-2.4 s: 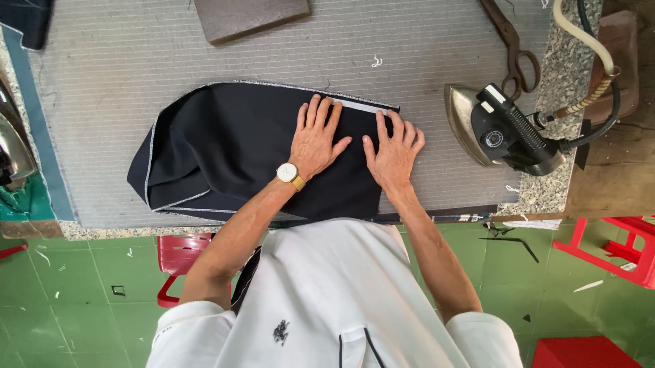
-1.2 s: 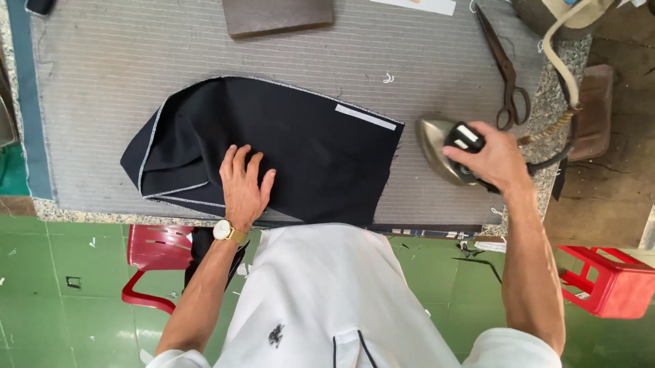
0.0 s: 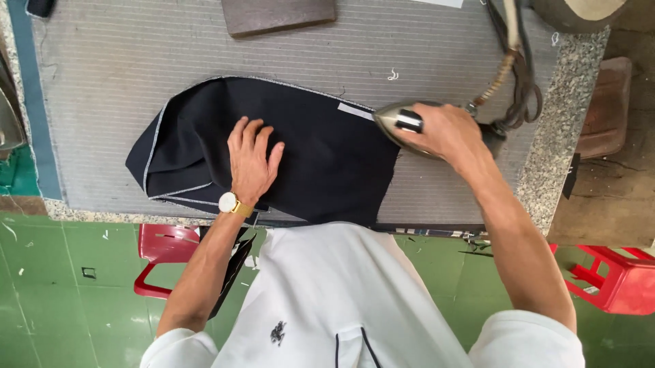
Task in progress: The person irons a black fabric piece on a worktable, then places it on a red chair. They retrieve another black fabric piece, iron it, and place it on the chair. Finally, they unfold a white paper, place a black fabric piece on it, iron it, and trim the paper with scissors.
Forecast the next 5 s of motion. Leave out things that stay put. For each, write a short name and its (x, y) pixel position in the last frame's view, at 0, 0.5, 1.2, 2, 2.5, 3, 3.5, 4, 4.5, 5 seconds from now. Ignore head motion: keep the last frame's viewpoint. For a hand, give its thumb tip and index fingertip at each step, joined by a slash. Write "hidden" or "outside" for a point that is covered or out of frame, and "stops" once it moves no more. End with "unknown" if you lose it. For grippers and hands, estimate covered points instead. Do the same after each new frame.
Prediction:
large black fabric panel with white strip: (271, 151) (271, 151) (271, 151) (271, 151) (271, 151) (271, 151) (271, 151) (271, 151) (270, 154) (279, 195)
steam iron with black handle: (435, 130) (435, 137) (373, 108) (314, 104) (390, 120) (405, 125) (414, 131) (498, 178) (498, 167) (491, 192)
dark rectangular pressing block: (278, 12) (278, 12) (278, 12) (294, 5) (298, 4) (295, 6) (311, 48) (376, 113) (343, 21) (343, 21)
left hand: (283, 144)/(271, 128) (281, 156)/(268, 143) (302, 41)/outside (290, 29)/outside (296, 34)/outside (290, 37)/outside (301, 79)/(316, 39) (363, 134)/(387, 110) (299, 113)/(294, 88) (312, 236)/(308, 235)
right hand: (397, 138)/(414, 128) (397, 144)/(416, 126) (326, 112)/(345, 113) (255, 122)/(285, 109) (338, 119)/(361, 116) (349, 126)/(376, 122) (365, 125)/(383, 123) (468, 154)/(484, 163) (471, 143)/(494, 138) (359, 233)/(354, 193)

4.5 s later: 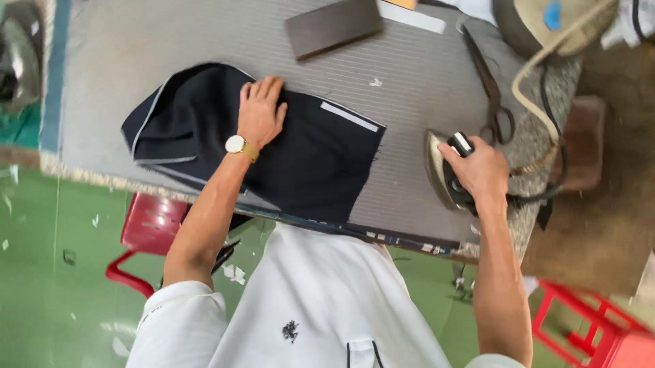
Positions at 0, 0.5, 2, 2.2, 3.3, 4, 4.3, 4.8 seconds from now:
large black fabric panel with white strip: (256, 143) (258, 181) (195, 239) (195, 239) (195, 239) (195, 239) (195, 239) hidden
steam iron with black handle: (463, 174) (446, 187) (462, 173) (458, 171) (603, 157) (593, 156) stops
left hand: (286, 105)/(283, 81) (277, 217)/(274, 218) (228, 178)/(217, 162) (289, 148)/(274, 139) (289, 151)/(274, 142) (326, 67)/(327, 31) (332, 61)/(336, 21) (301, 2)/outside
right hand: (437, 148)/(462, 149) (323, 222)/(322, 179) (437, 160)/(460, 132) (445, 152)/(453, 126) (603, 128)/(621, 131) (401, 116)/(412, 106) (391, 115)/(403, 108) (392, 113)/(407, 105)

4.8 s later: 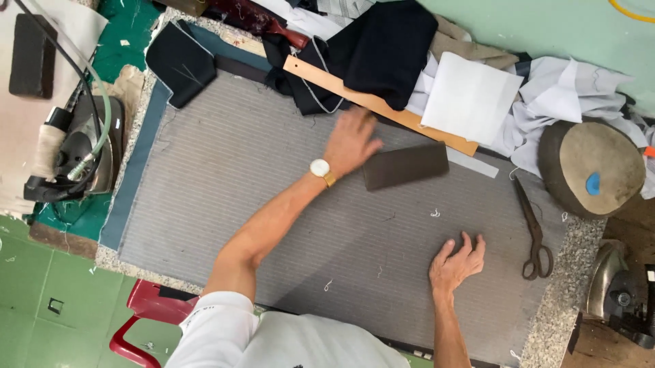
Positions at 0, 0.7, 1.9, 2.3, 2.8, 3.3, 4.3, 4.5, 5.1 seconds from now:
small black fabric piece with stitched edges: (315, 87) (315, 87) (265, 61) (267, 111) stops
square white sheet: (472, 98) (472, 98) (472, 98) (472, 98) (478, 52) (360, 61) stops
long white fabric scrap: hidden hidden hidden hidden (485, 82) (485, 82) (446, 61) (433, 86) (433, 86)
left hand: (384, 144)/(376, 119) (364, 15)/(358, 23) (239, 45)/(242, 33) (315, 139)/(310, 119) stops
right hand: (451, 240)/(464, 234) (457, 242)/(463, 234) (463, 190)/(473, 184) (411, 106)/(461, 93) (460, 82)/(473, 71) (401, 104)/(405, 85) (456, 68)/(471, 34) (526, 85)/(558, 70) (492, 90)/(503, 76)

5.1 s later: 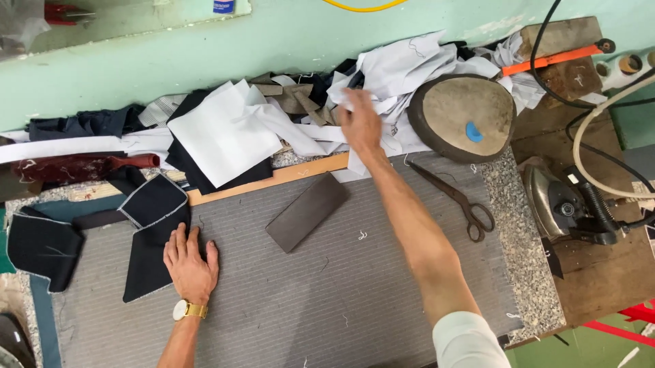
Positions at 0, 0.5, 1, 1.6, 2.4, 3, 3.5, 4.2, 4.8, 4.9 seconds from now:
dark rectangular pressing block: (308, 212) (308, 212) (308, 212) (308, 212) (308, 212) (314, 195) (295, 185) stops
large white rectangular cloth: (407, 63) (416, 33) (407, 236) (342, 280) (343, 281) (344, 273) (330, 271) (340, 296) (386, 304) (366, 311)
left hand: (210, 242)/(196, 228) (211, 243)/(197, 228) (234, 252)/(215, 242) (300, 289)/(295, 279) (276, 288)/(263, 271) (312, 211)/(304, 193) (401, 275)/(393, 273) (389, 324)/(384, 315) (179, 328)/(168, 362) (191, 366)/outside
right hand: (341, 106)/(342, 89) (448, 32)/(443, 21) (405, 171)/(397, 182) (362, 329)/(367, 303) (420, 283)/(413, 275) (408, 290)/(414, 276) (407, 280)/(404, 275) (417, 308)/(410, 302) (573, 265)/(553, 250) (572, 285)/(547, 272)

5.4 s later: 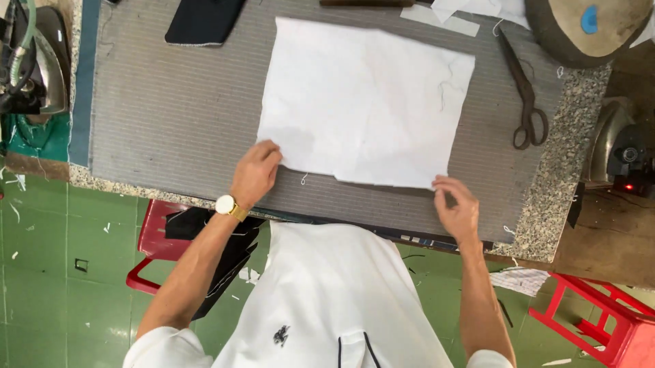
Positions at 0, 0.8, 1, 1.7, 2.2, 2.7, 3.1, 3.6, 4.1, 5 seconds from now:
small black fabric piece with stitched edges: (205, 18) (205, 18) (205, 18) (205, 18) (205, 18) (205, 18) (205, 18) (225, 0) (297, 8) (366, 127)
large white rectangular cloth: (365, 104) (362, 129) stops
left hand: (274, 161)/(279, 159) (329, 144)/(323, 113) (328, 141)/(323, 111) (281, 104)/(271, 88) (244, 92)/(234, 81) (234, 81)/(223, 71) (246, 90)/(231, 87) (190, 32)/(182, 40) outside (313, 116)/(312, 118)
right hand: (439, 190)/(434, 189) (475, 106)/(474, 107) (507, 118)/(510, 108) (440, 139)/(464, 120) (449, 204)/(457, 196) (466, 204)/(474, 196) (435, 209)/(446, 203) (445, 208)/(454, 199) (412, 158)/(395, 154) (428, 133)/(440, 123)

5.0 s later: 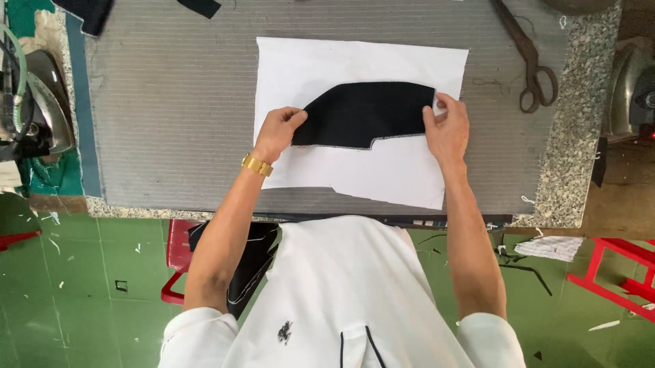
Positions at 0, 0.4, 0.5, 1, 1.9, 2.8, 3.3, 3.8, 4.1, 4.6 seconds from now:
small black fabric piece with stitched edges: (363, 114) (373, 107) (378, 106) (385, 72) (392, 67) (376, 126) (375, 127) (375, 129) (377, 127) (382, 128)
left hand: (306, 114)/(306, 116) (332, 117)/(327, 118) (349, 116)/(346, 111) (309, 106)/(315, 110) (293, 74)/(295, 66) (299, 143)/(308, 140) (299, 144)/(308, 141) (297, 143)/(307, 139) (320, 129)/(319, 109) (346, 135)/(338, 104)
right hand: (427, 110)/(438, 98) (349, 163)/(377, 94) (349, 146)/(368, 88) (410, 83)/(412, 72) (460, 87)/(467, 78) (451, 143)/(437, 135) (450, 146)/(436, 137) (452, 151)/(437, 141) (412, 138)/(414, 121) (394, 128)/(418, 99)

